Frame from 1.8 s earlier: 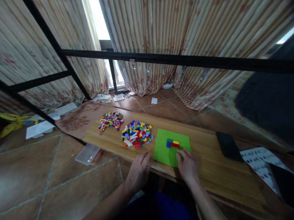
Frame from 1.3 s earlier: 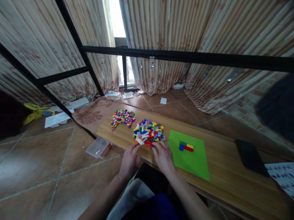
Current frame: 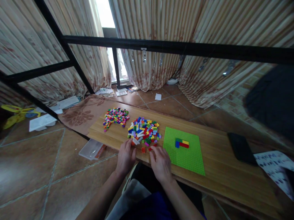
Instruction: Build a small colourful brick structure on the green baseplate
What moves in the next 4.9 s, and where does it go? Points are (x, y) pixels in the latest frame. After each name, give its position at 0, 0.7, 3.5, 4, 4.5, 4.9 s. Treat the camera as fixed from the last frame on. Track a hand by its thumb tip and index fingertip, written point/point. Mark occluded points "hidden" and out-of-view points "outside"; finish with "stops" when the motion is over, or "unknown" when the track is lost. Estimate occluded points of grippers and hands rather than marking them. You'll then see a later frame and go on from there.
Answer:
dark green brick: hidden hidden hidden (157, 145) (172, 153) (183, 165)
small orange brick: (143, 150) (147, 146) stops
left hand: (134, 148)/(134, 139) (136, 148)/(136, 139) (133, 129)/(133, 128) (157, 148)/(156, 146) (169, 156)/(172, 154) (180, 167)/(186, 167)

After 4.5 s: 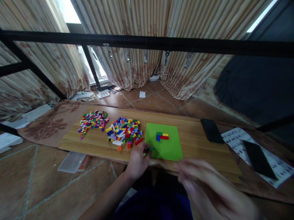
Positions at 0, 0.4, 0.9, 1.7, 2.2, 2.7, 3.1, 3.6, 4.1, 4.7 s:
dark green brick: (151, 149) (162, 159) (165, 152) (162, 140) stops
left hand: (149, 153)/(151, 150) (160, 161)/(165, 159) (154, 154)/(156, 148) (155, 150)/(157, 140) (153, 151)/(160, 141) (154, 151)/(161, 141) (154, 151)/(161, 141) (154, 151)/(161, 141) (155, 151)/(161, 141) (155, 149)/(160, 141)
right hand: (174, 176)/(171, 162) (165, 160)/(162, 156) (168, 154)/(165, 148) (165, 142)/(162, 140) (164, 141)/(161, 140) (169, 142)/(167, 140) (165, 142)/(163, 139) (165, 141)/(163, 139) (166, 138)/(168, 138) (164, 138)/(167, 138)

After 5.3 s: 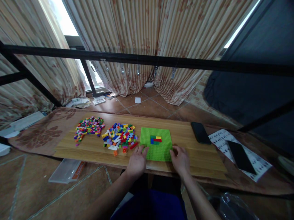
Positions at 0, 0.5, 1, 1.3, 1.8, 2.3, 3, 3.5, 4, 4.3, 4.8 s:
small orange brick: (125, 150) (125, 150) (125, 150) (125, 150) (125, 150) (125, 152) (163, 150) (161, 144) stops
left hand: (144, 157)/(148, 148) (141, 159)/(147, 152) (142, 159)/(146, 152) (142, 160)/(146, 153) (118, 164)/(121, 156) (116, 157)/(117, 151) (121, 153)/(122, 148) (121, 153)/(122, 148) (122, 153)/(122, 146) (136, 153)/(138, 145) (151, 154)/(156, 146)
right hand: (172, 150)/(172, 147) (155, 151)/(152, 144) (153, 153)/(150, 144) (152, 152)/(151, 143) (135, 156)/(132, 151) (125, 155)/(124, 152) (162, 152)/(163, 149) (161, 147)/(159, 141) (160, 146)/(160, 143) (160, 146)/(160, 144) (162, 147)/(161, 146)

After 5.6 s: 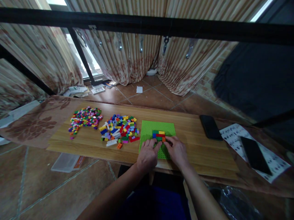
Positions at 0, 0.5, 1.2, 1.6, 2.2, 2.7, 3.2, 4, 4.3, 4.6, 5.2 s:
left hand: (156, 152)/(162, 143) (156, 152)/(162, 143) (155, 152)/(162, 143) (155, 151)/(161, 143) (156, 151)/(161, 143) (156, 151)/(163, 139) (159, 149)/(164, 139) (162, 146)/(164, 139) (160, 147)/(164, 138) (157, 147)/(165, 137) (149, 146)/(154, 136)
right hand: (165, 141)/(164, 138) (167, 137)/(167, 136) (164, 137)/(166, 139) (164, 137)/(165, 140) (165, 138)/(166, 139) (164, 140)/(165, 141) (168, 143)/(165, 141) (172, 145)/(165, 141) (172, 146)/(165, 141) (173, 145)/(167, 141) (165, 139)/(161, 138)

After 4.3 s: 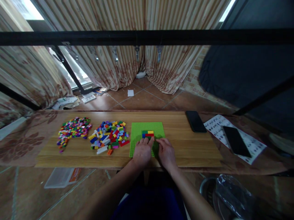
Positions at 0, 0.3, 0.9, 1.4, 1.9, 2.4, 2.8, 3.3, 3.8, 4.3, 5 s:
small orange brick: hidden hidden hidden (152, 138) (154, 141) (156, 140) (153, 144) (150, 144) (159, 141) (118, 150) (118, 149)
long white brick: (102, 150) (102, 150) (102, 150) (102, 150) (102, 150) (102, 150) (102, 150) (102, 150) (107, 145) (104, 151) (114, 150)
left hand: (149, 147)/(153, 138) (146, 147)/(153, 137) (139, 147)/(143, 138) (138, 149)/(143, 141) (136, 154)/(140, 147) (132, 157)/(138, 150) (133, 158)/(139, 150) (133, 155)/(138, 147) (108, 149)/(111, 143) (97, 155)/(99, 153) (109, 154)/(110, 153)
right hand: (161, 144)/(154, 141) (161, 143)/(155, 140) (153, 139)/(151, 138) (153, 140)/(150, 141) (159, 144)/(156, 140) (156, 143)/(155, 139) (154, 148)/(153, 143) (151, 146)/(149, 141) (158, 143)/(159, 139) (120, 152)/(116, 149) (124, 152)/(122, 147)

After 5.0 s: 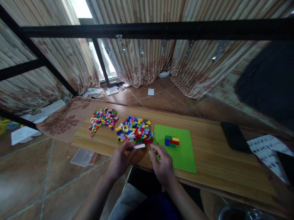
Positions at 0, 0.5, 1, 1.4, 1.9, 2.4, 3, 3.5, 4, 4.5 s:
long white brick: (139, 146) (168, 150) (171, 147) stops
left hand: (136, 150)/(136, 149) (161, 151)/(164, 150) (164, 146)/(165, 146) (166, 145)/(164, 146) (163, 144)/(164, 146) (166, 143)/(163, 144) (166, 143)/(163, 144) (175, 162)/(173, 146) (175, 165)/(173, 147) (142, 173)/(146, 158)
right hand: (152, 152)/(149, 146) (174, 153)/(171, 151) (176, 149)/(174, 147) (177, 148)/(176, 145) (177, 145)/(176, 146) (177, 145)/(176, 148) (177, 144)/(177, 149) (191, 159)/(190, 153) (189, 160)/(189, 153) (172, 164)/(169, 158)

